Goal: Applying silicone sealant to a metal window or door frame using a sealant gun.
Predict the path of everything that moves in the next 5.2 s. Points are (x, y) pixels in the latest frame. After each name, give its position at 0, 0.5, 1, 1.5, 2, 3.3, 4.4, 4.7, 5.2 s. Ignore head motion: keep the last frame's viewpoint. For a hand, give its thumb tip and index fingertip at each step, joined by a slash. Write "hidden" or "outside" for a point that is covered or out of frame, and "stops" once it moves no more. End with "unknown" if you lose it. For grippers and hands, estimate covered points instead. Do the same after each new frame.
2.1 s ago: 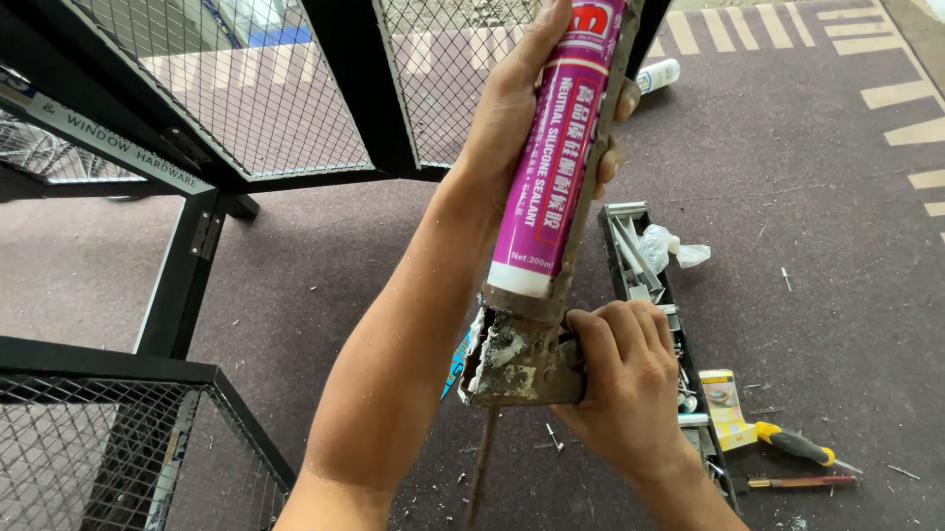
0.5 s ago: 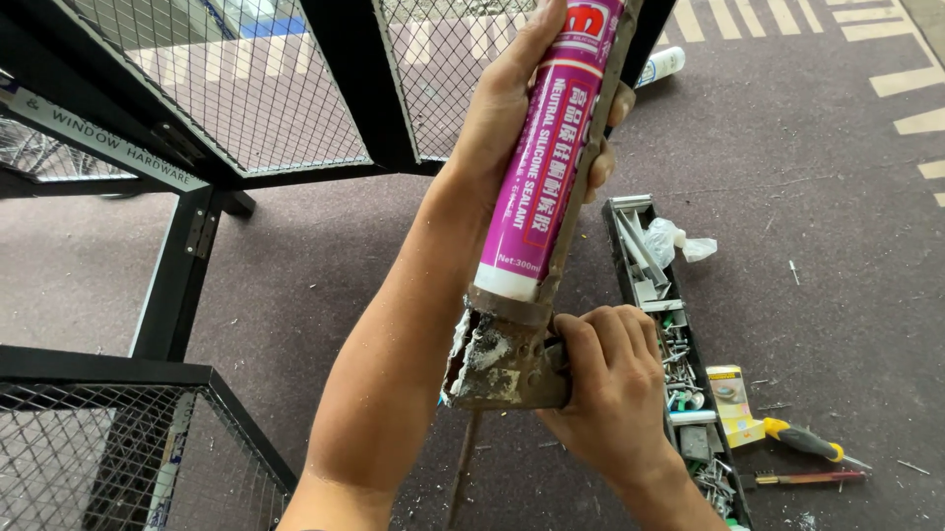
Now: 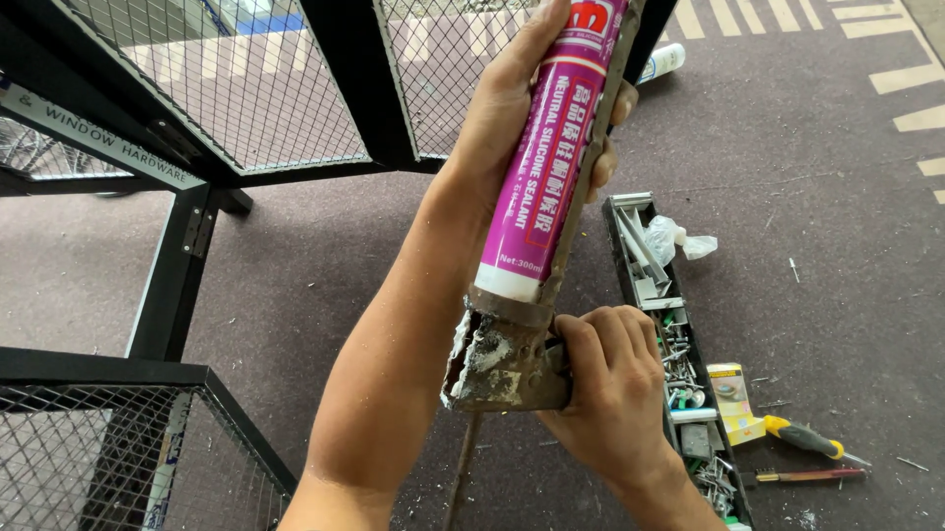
caulking gun with purple sealant cartridge: (532, 215) (537, 218) (530, 222) (531, 224) (534, 222) (527, 226) (525, 239) (533, 240) (534, 246)
left hand: outside/(622, 59) outside/(627, 62) outside/(617, 66) outside/(605, 68) outside/(613, 65) (557, 8)/(618, 68) (538, 22)/(595, 85) (537, 11)/(598, 79) (539, 20)/(599, 90)
right hand: (525, 368)/(558, 323) (525, 370)/(562, 327) (527, 371)/(559, 328) (527, 373)/(559, 326) (532, 373)/(560, 326) (519, 373)/(555, 333) (519, 381)/(553, 339) (527, 378)/(557, 339) (526, 383)/(561, 343)

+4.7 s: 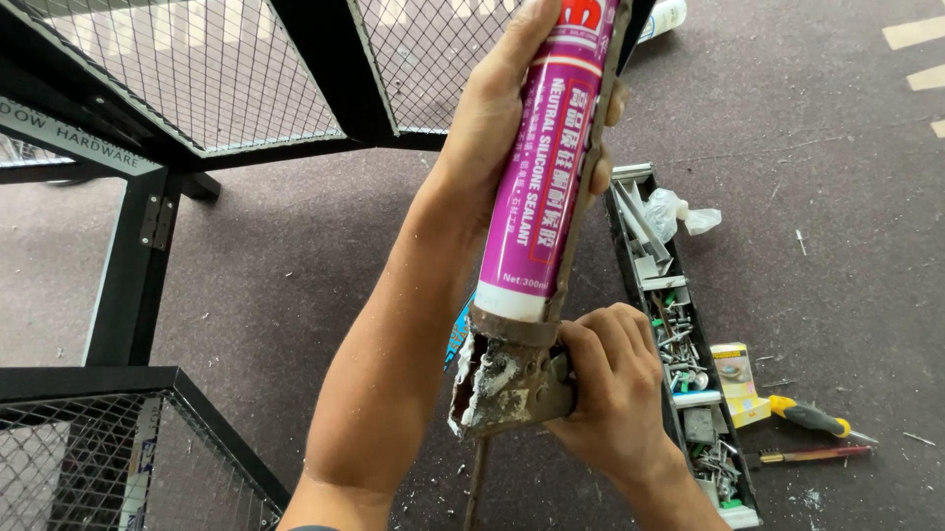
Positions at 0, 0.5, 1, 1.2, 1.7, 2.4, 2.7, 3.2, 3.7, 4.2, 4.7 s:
caulking gun with purple sealant cartridge: (533, 229) (533, 235) (532, 240) (534, 242) (535, 244) (525, 244) (525, 249) (522, 253) (526, 259) (530, 264) (521, 262)
left hand: outside/(606, 60) outside/(606, 72) outside/(606, 60) outside/(604, 73) (540, 4)/(601, 80) (534, 8)/(609, 55) (532, 13)/(599, 73) (532, 21)/(596, 84) (537, 35)/(600, 87) (542, 44)/(601, 99) (530, 48)/(600, 94)
right hand: (523, 371)/(555, 331) (521, 376)/(558, 336) (521, 377)/(556, 339) (524, 377)/(558, 340) (523, 376)/(557, 341) (523, 378)/(552, 338) (518, 381)/(551, 344) (513, 383)/(548, 349) (512, 386)/(548, 350) (516, 387)/(553, 351) (512, 388)/(554, 356)

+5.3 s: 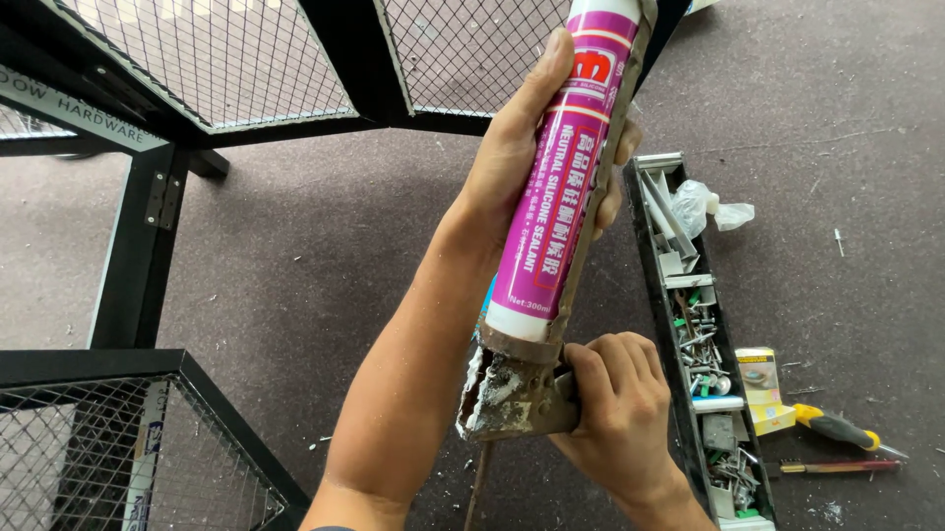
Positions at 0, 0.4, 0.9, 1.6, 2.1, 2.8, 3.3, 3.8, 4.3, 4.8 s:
caulking gun with purple sealant cartridge: (540, 260) (543, 263) (550, 271) (550, 272) (552, 276) (557, 280) (543, 276) (546, 279) (552, 286) (555, 289)
left hand: (559, 31)/(625, 89) (561, 34)/(625, 94) (560, 49)/(621, 108) (562, 46)/(622, 101) (557, 62)/(615, 115) (566, 73)/(619, 121) (552, 64)/(617, 118) (552, 77)/(615, 121) (549, 93)/(614, 126) (551, 100)/(617, 131)
right hand: (528, 386)/(568, 354) (533, 386)/(568, 354) (537, 391)/(570, 358) (540, 392)/(572, 361) (537, 393)/(572, 363) (539, 392)/(575, 365) (537, 393)/(572, 360) (539, 395)/(573, 367) stops

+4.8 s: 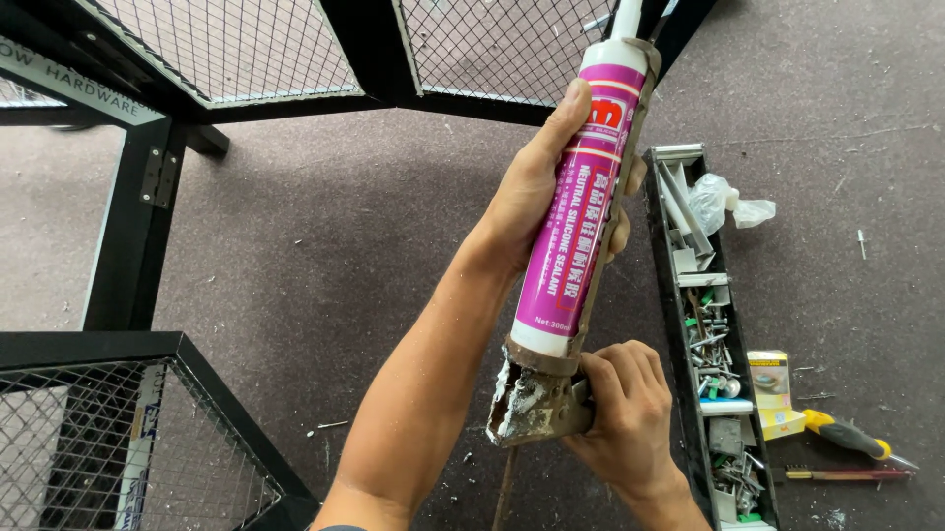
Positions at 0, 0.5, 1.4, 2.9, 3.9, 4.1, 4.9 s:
caulking gun with purple sealant cartridge: (563, 285) (557, 283) (544, 283) (545, 288) (535, 285) (538, 286) (545, 289)
left hand: (576, 93)/(635, 128) (572, 93)/(623, 93) (566, 98)/(629, 120) (561, 109)/(624, 122) (547, 113)/(609, 120) (547, 114)/(608, 125) (551, 126)/(605, 129)

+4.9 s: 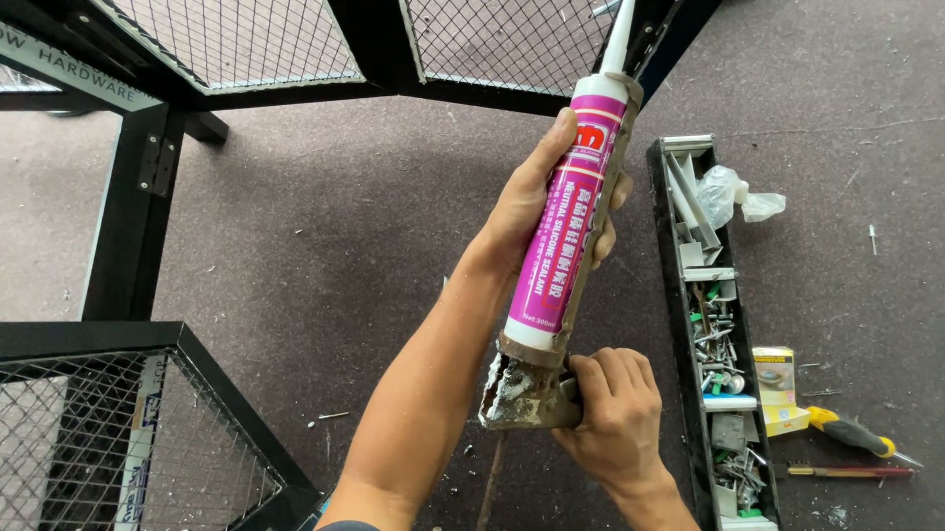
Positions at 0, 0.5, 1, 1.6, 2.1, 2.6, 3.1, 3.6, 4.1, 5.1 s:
left hand: (568, 117)/(621, 123) (574, 114)/(618, 153) (608, 117)/(624, 156) (596, 122)/(611, 162) (604, 118)/(618, 156) (606, 114)/(619, 154) (602, 113)/(616, 155) (607, 109)/(620, 149) (606, 120)/(615, 153) (600, 115)/(612, 148)
right hand: (553, 392)/(575, 362) (559, 386)/(580, 355) (559, 373)/(576, 352) stops

